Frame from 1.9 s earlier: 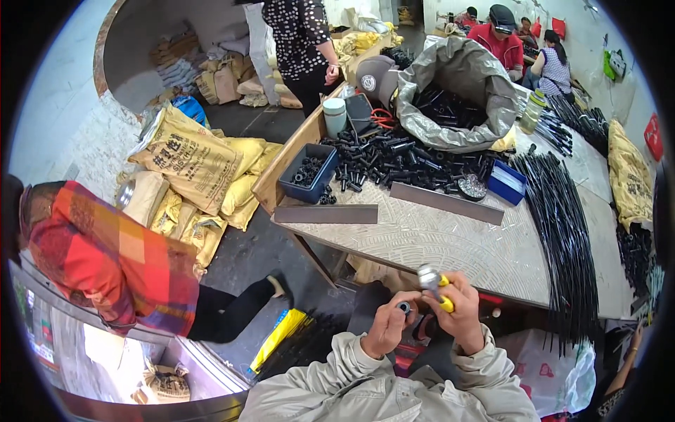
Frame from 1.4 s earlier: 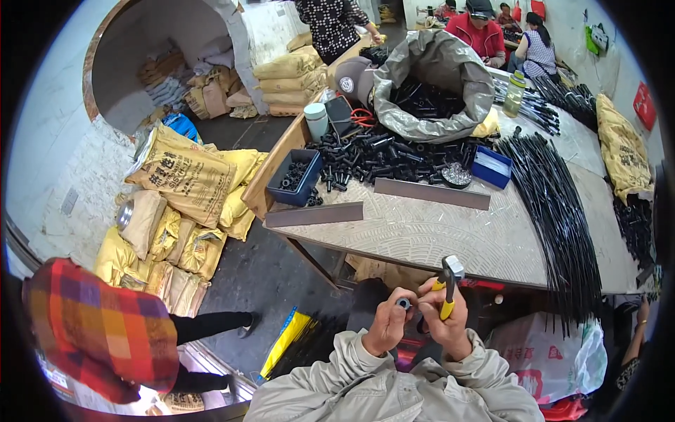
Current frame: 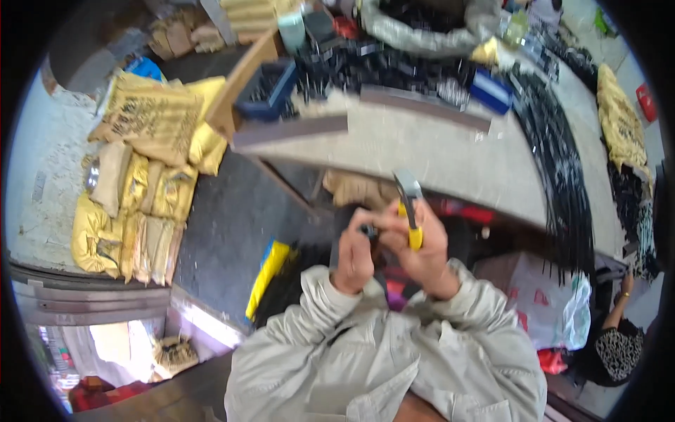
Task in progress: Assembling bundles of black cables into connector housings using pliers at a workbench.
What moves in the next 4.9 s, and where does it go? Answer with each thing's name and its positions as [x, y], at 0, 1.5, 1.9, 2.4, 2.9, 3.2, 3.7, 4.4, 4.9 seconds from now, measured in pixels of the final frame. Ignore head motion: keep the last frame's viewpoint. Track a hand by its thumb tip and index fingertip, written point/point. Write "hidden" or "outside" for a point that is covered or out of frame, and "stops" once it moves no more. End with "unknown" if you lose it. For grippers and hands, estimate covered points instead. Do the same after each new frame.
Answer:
yellow-handled pliers: [411, 214] [446, 255] [443, 252] [490, 156] stops
black rod bundle with round connector: [367, 231] [380, 243] [390, 242] [234, 252] hidden hidden hidden hidden hidden
left hand: [361, 229]/[384, 226] [371, 245]/[405, 235] [390, 248]/[412, 236] [131, 336]/[105, 282] [332, 240]/[320, 216] [364, 241]/[357, 218] [391, 273]/[392, 264] [391, 269]/[389, 262] unknown
right hand: [384, 233]/[389, 228] [466, 277]/[449, 262] [469, 274]/[455, 263] [494, 173]/[499, 155] [541, 178]/[551, 173] [544, 172]/[552, 169] [561, 169]/[571, 168] [578, 162]/[578, 162] [566, 164]/[568, 164]

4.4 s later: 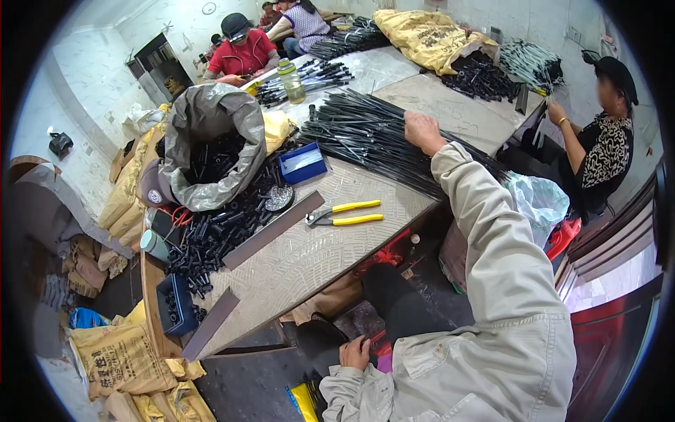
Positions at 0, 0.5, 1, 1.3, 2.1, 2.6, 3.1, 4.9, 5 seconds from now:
bundle of thin black hinged rods: hidden hidden hidden [395, 131] [395, 25] [347, 81] [293, 188] [258, 211] [259, 227]
single thin black rod: hidden hidden hidden hidden hidden hidden hidden [295, 226] [275, 182]
right hand: [410, 124]/[411, 123] [403, 139]/[405, 136] [390, 167]/[390, 160] [390, 131]/[394, 124] outside [342, 86]/[350, 93] [301, 210]/[288, 174] [307, 226]/[310, 233] [293, 187]/[300, 196]

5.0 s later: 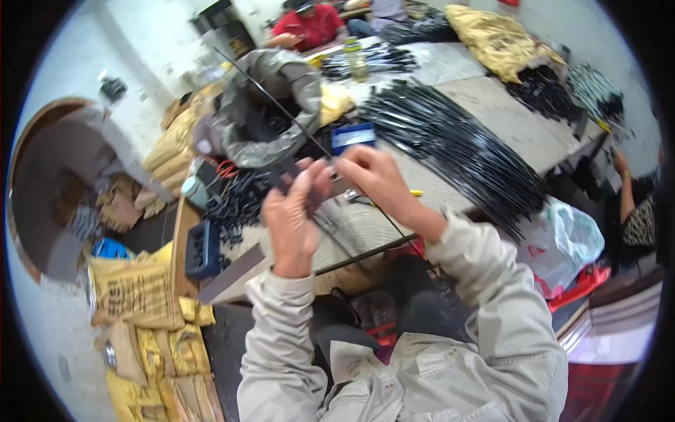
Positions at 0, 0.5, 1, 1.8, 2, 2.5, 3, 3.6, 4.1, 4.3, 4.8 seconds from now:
bundle of thin black hinged rods: [297, 190] [268, 196] [286, 193] [283, 233] [302, 265] [322, 259] [343, 236] [340, 219] [327, 231] [328, 231] [323, 235]
single thin black rod: [322, 151] [446, 135] hidden hidden hidden hidden hidden hidden hidden hidden hidden
left hand: [302, 171]/[304, 162] [264, 182]/[284, 171] [296, 201]/[297, 169] [315, 263]/[320, 256] [304, 208]/[314, 191] [336, 294]/[327, 243] [341, 265]/[332, 231] [355, 256]/[340, 216] [354, 271]/[338, 222] [353, 268]/[338, 223] [352, 274]/[336, 227]
right hand: [338, 159]/[344, 169] [440, 140]/[443, 140] [311, 238]/[312, 251] [321, 276]/[310, 283] [335, 292]/[328, 291] [343, 299]/[338, 297] [376, 289]/[369, 285] [382, 280]/[378, 279] unknown

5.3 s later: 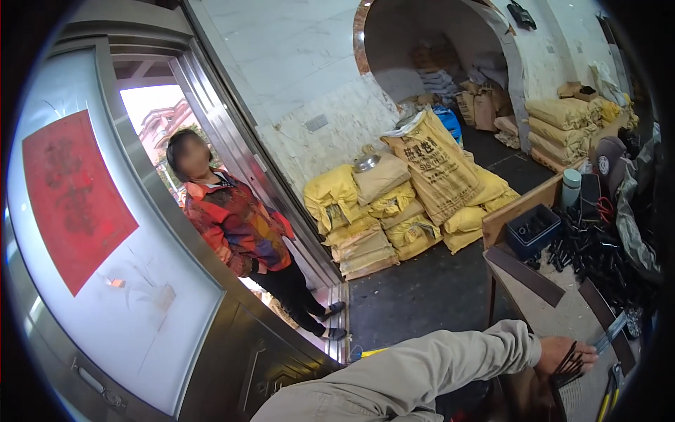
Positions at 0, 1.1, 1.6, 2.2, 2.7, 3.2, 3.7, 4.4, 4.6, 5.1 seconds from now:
bundle of thin black hinged rods: [580, 357] [582, 353] [586, 361] [571, 361] [577, 362] [569, 363] [566, 364] stops
left hand: [549, 387]/[586, 364] [548, 390]/[588, 362] [549, 389]/[587, 366] [562, 367]/[587, 363] [565, 367]/[589, 362] [560, 363]/[587, 361] [555, 366]/[587, 358] [548, 389]/[587, 357] [547, 390]/[586, 360] [541, 395]/[588, 357]

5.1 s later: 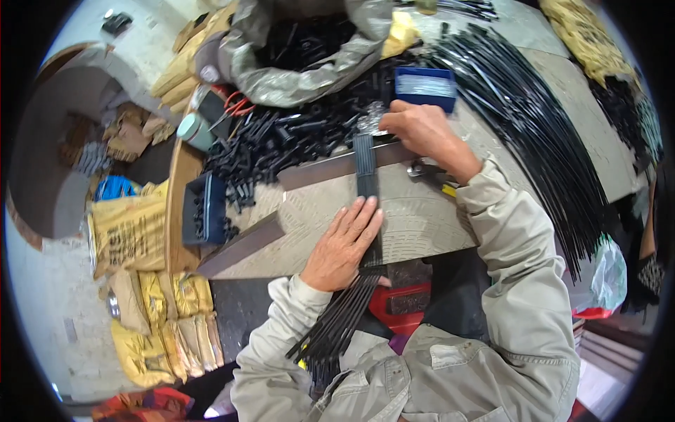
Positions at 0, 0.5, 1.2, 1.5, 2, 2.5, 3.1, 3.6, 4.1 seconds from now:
bundle of thin black hinged rods: [369, 248] [374, 243] [376, 248] [373, 245] [374, 258] [376, 260] stops
short silver wire: [373, 131] [378, 130] [365, 131] [358, 133] hidden hidden hidden hidden hidden
short silver wire: hidden hidden hidden hidden hidden [393, 92] [363, 148] stops
left hand: [390, 279]/[381, 210] [392, 273]/[384, 210] [367, 251]/[387, 214] [363, 242]/[384, 212] [396, 285]/[385, 226] unknown
right hand: [398, 127]/[392, 127] [400, 123]/[392, 125] [387, 128]/[382, 122] [389, 126]/[392, 123] [426, 80]/[426, 84] [403, 95]/[402, 92] [390, 134]/[383, 135] [379, 136]/[375, 135] [377, 137]/[371, 135]

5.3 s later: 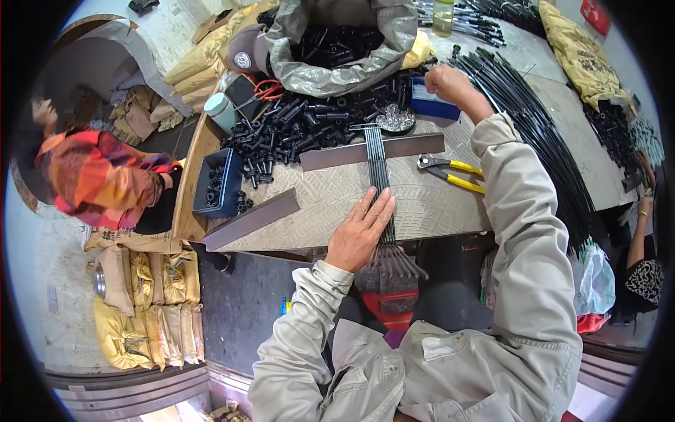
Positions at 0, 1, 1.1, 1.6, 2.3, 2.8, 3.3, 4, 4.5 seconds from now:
bundle of thin black hinged rods: [383, 211] [387, 234] [389, 232] [392, 228] [389, 235] [385, 226] [381, 223] [356, 243] [380, 217]
short silver wire: hidden [408, 226] [408, 222] [409, 211] [411, 234] [403, 241] [369, 253] [397, 308] [388, 315]
left hand: [394, 245]/[393, 199] [399, 237]/[411, 211] [399, 233]/[410, 207] [399, 223]/[408, 199] [405, 243]/[420, 212] [406, 263]/[414, 219] [418, 258]/[415, 219] [202, 33]/[144, 10] [396, 273]/[401, 219]
right hand: [436, 87]/[435, 89] [439, 228]/[425, 222] [435, 228]/[425, 220] [436, 225]/[423, 215] [453, 234]/[438, 228] [447, 238]/[434, 234] [410, 257]/[389, 241] [428, 299]/[419, 293] [421, 309]/[413, 308]

